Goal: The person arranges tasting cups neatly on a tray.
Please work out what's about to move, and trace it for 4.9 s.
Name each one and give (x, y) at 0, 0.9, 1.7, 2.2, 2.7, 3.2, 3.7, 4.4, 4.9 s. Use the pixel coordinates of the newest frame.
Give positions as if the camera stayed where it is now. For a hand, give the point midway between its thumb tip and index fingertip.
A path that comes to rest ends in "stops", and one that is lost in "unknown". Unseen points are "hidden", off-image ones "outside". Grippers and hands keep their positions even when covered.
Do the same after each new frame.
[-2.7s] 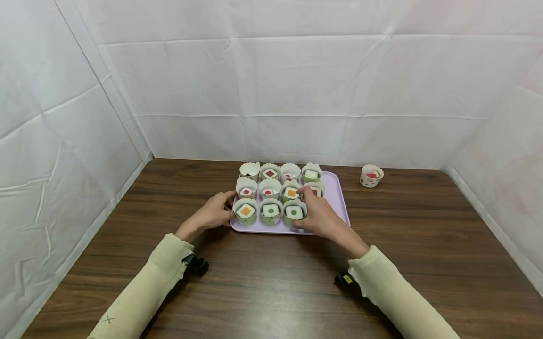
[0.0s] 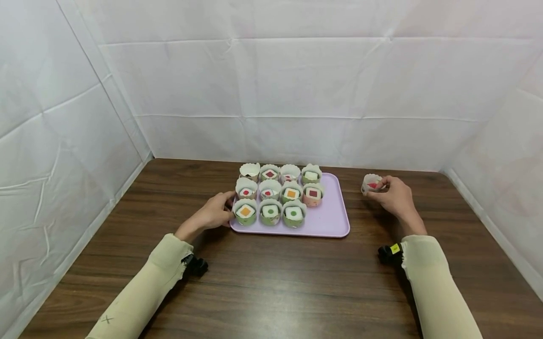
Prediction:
paper cup with toy watermelon slice: (372, 186) (376, 191) (379, 190) (378, 184) (364, 181) (344, 186) (327, 202) (319, 211) (318, 212)
right hand: (370, 191) (374, 184) (374, 184) (374, 179) (359, 176) (339, 184) (322, 201) (315, 202) (315, 205)

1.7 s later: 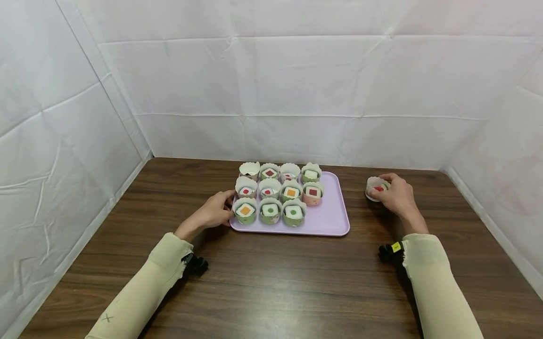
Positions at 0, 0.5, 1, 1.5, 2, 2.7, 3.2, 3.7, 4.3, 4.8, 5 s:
paper cup with toy watermelon slice: (378, 189) (378, 182) (364, 180) (344, 185) (326, 200) (319, 210) stops
right hand: (374, 183) (373, 178) (359, 175) (338, 183) (322, 200) (315, 201) (315, 204) (323, 199) (343, 194) stops

